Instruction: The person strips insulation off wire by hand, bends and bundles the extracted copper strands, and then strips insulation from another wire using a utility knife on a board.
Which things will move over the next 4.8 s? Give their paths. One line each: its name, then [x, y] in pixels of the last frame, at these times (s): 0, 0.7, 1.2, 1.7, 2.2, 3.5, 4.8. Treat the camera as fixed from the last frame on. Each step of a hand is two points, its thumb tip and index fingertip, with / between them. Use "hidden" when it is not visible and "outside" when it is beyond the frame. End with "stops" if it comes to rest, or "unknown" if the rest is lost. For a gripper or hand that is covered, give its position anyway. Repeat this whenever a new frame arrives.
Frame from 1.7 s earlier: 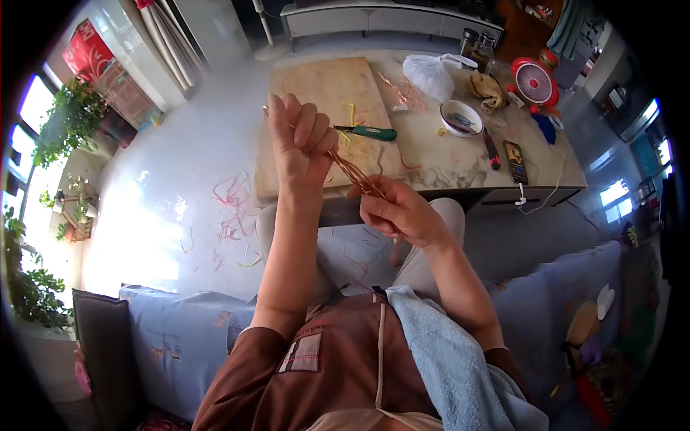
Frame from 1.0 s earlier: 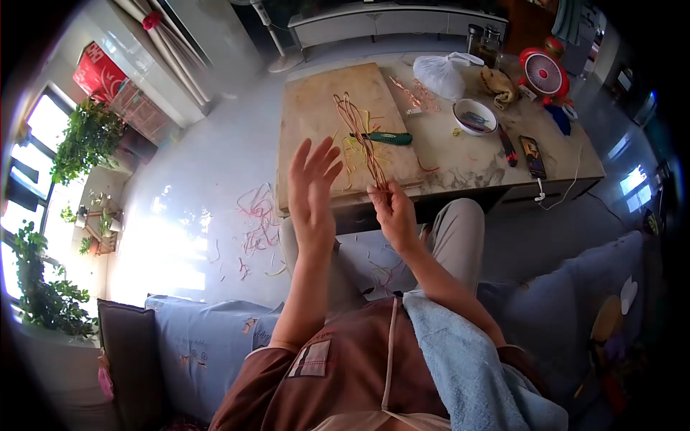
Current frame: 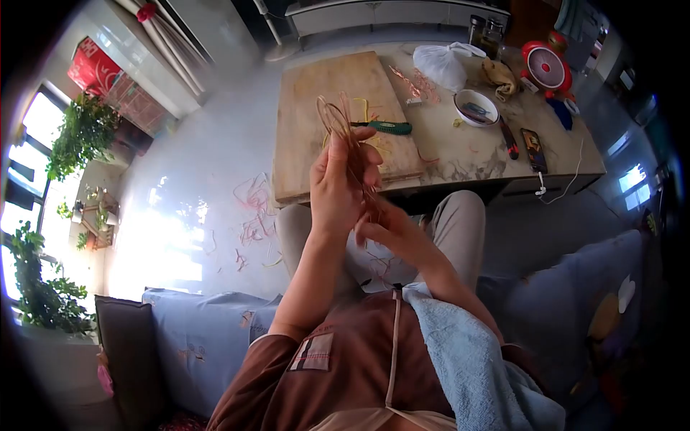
bundle of bare copper wire: [348, 153] [390, 181] [376, 197] [385, 213] [412, 207] [428, 84] [420, 86]
green utility knife: [385, 127] [385, 127] [385, 127] [385, 127] [385, 127] [385, 127] [441, 135]
left hand: [334, 139]/[374, 135] [358, 171]/[377, 172] [335, 151]/[342, 137] [367, 240]/[372, 231] [388, 215]/[384, 203] [315, 149]/[298, 140] [301, 135]/[294, 133]
right hand: [361, 225]/[360, 215] [396, 211]/[383, 234] [398, 203]/[406, 193] [418, 209]/[409, 204] [413, 220]/[422, 219] [431, 83]/[439, 74] [454, 152]/[443, 144]

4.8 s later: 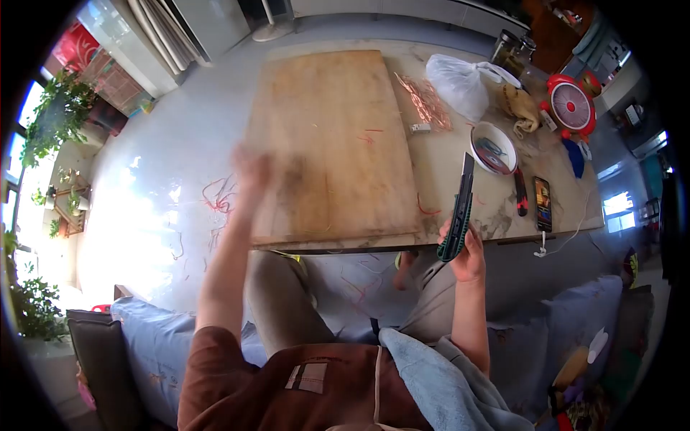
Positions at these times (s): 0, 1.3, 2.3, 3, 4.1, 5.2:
green utility knife: [459, 213] [457, 208] [469, 215] [440, 196] stops
blue insulated wire: [491, 149] [491, 149] [491, 149] [491, 149] [491, 149] [498, 117]
left hand: [277, 157]/[269, 151] [259, 203]/[254, 190] [424, 206]/[421, 200] [208, 424]/[212, 411] outside [296, 183]/[282, 174]
right hand: [469, 234]/[455, 214] [471, 219]/[461, 214] [481, 225]/[475, 216] outside outside [493, 134]/[497, 134]

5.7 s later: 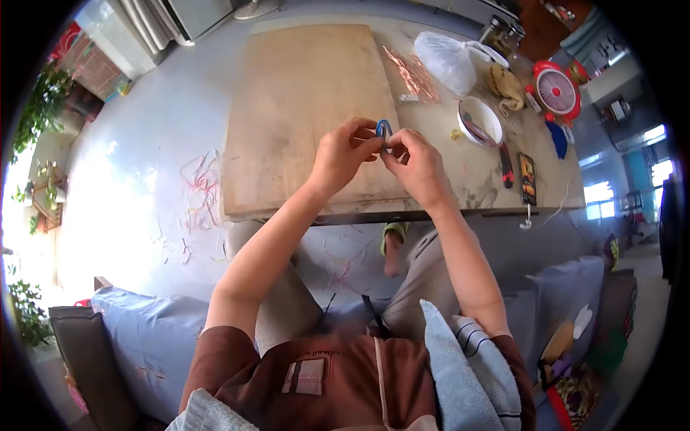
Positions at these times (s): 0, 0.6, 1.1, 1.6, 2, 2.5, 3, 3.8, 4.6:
blue insulated wire: [383, 130] [370, 127] [375, 139] [380, 135] [375, 134] [361, 138] [358, 126] [379, 119] [370, 127]
coiled white wire: [387, 138] [370, 130] [373, 142] [377, 136] [373, 135] [361, 144] [362, 133] [374, 130] [371, 132]
left hand: [377, 138]/[376, 128] [370, 135]/[368, 121] [358, 150]/[369, 127] [361, 117]/[368, 113] [359, 114]/[372, 118] [339, 106]/[360, 126] [334, 103]/[345, 108] [364, 132]/[365, 128] [367, 133]/[367, 117]
right hand: [384, 154]/[393, 144] [370, 134]/[371, 125] [374, 140]/[369, 135] [382, 129]/[372, 133] [379, 131]/[369, 134] [367, 138]/[353, 142] [372, 135]/[364, 129] [374, 130]/[374, 122] [371, 136]/[369, 124]

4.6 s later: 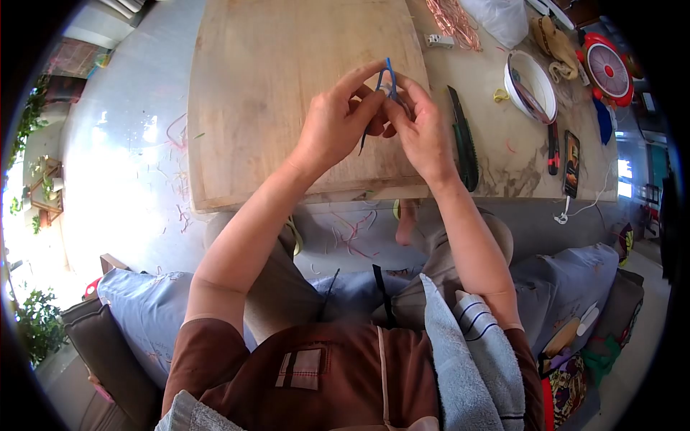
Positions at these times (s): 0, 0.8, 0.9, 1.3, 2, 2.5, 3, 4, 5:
blue insulated wire: [386, 82] [396, 106] [393, 103] [407, 110] [388, 92] [391, 126] [391, 98] [372, 127] [389, 102]
coiled white wire: [387, 93] [408, 112] [410, 111] [423, 121] [392, 90] [395, 116] [391, 108] [387, 105] hidden
left hand: [380, 97]/[381, 69] [372, 106]/[386, 97] [368, 102]/[379, 93] [378, 103]/[391, 102] [372, 96]/[375, 92] [360, 126]/[371, 119] [369, 104]/[376, 106] [368, 120]/[367, 114] [368, 111]/[370, 106]
right hand: [386, 100]/[384, 79] [410, 117]/[401, 105] [412, 110]/[403, 104] [431, 98]/[412, 103] [411, 99]/[406, 85] [412, 121]/[411, 118] [412, 97]/[406, 93] [388, 122]/[391, 117] [415, 88]/[419, 74]

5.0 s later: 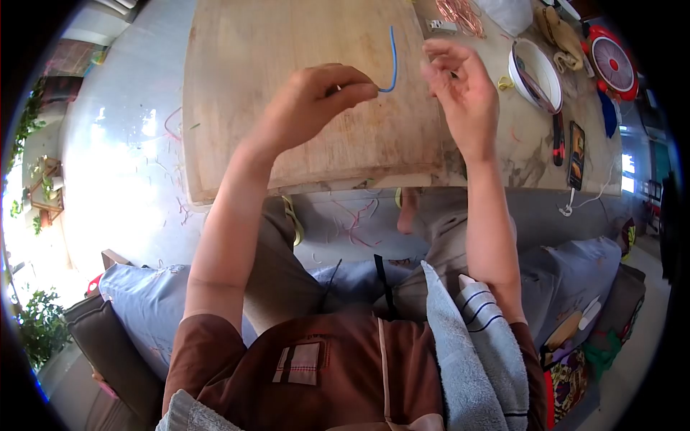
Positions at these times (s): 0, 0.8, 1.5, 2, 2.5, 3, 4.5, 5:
blue insulated wire: [390, 86] [382, 103] [368, 96] [379, 101] [349, 117] [343, 99] [327, 89] [375, 90]
left hand: [368, 96]/[371, 91] [369, 104]/[368, 97] [353, 98]/[346, 96] [373, 113]/[375, 104] [350, 126]/[351, 118] [344, 108]/[341, 103] [278, 69]/[275, 56] [339, 86]/[348, 61]
right hand: [418, 72]/[421, 57] [393, 114]/[391, 105] [387, 107]/[379, 96] [390, 109]/[392, 109] [368, 129]/[375, 130] [362, 110]/[363, 105] [400, 113]/[387, 116] [412, 104]/[399, 113]

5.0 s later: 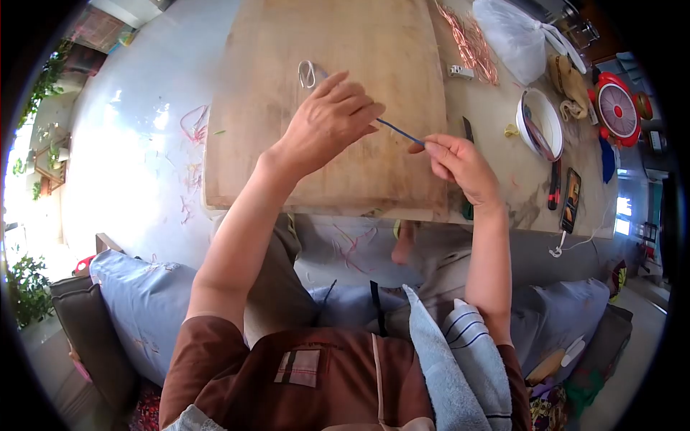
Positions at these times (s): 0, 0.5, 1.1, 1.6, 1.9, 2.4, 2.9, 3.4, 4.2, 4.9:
green utility knife: [469, 167] [469, 167] [469, 167] [469, 167] [469, 167] [472, 173] [491, 186] [443, 192] [439, 207] [450, 166]
blue insulated wire: [397, 129] [394, 133] [415, 100] [398, 97] [412, 107] [383, 158] [385, 157] [390, 150] [393, 151] [399, 164]
left hand: [366, 122]/[379, 101] [365, 122]/[358, 116] [303, 76]/[308, 76] [409, 178]/[412, 182] [415, 178]/[422, 180] [373, 216]/[380, 219] [390, 218]/[398, 220] [383, 209]/[390, 219] [384, 207]/[394, 218] [391, 217]/[400, 228]
right hand: [427, 146]/[414, 152] [422, 153]/[405, 158] [438, 139]/[422, 139] [404, 132]/[400, 130] [419, 139]/[409, 131] [471, 165]/[486, 150] [495, 165]/[481, 156] [440, 197]/[438, 174] [423, 214]/[414, 204] [432, 169]/[426, 156]

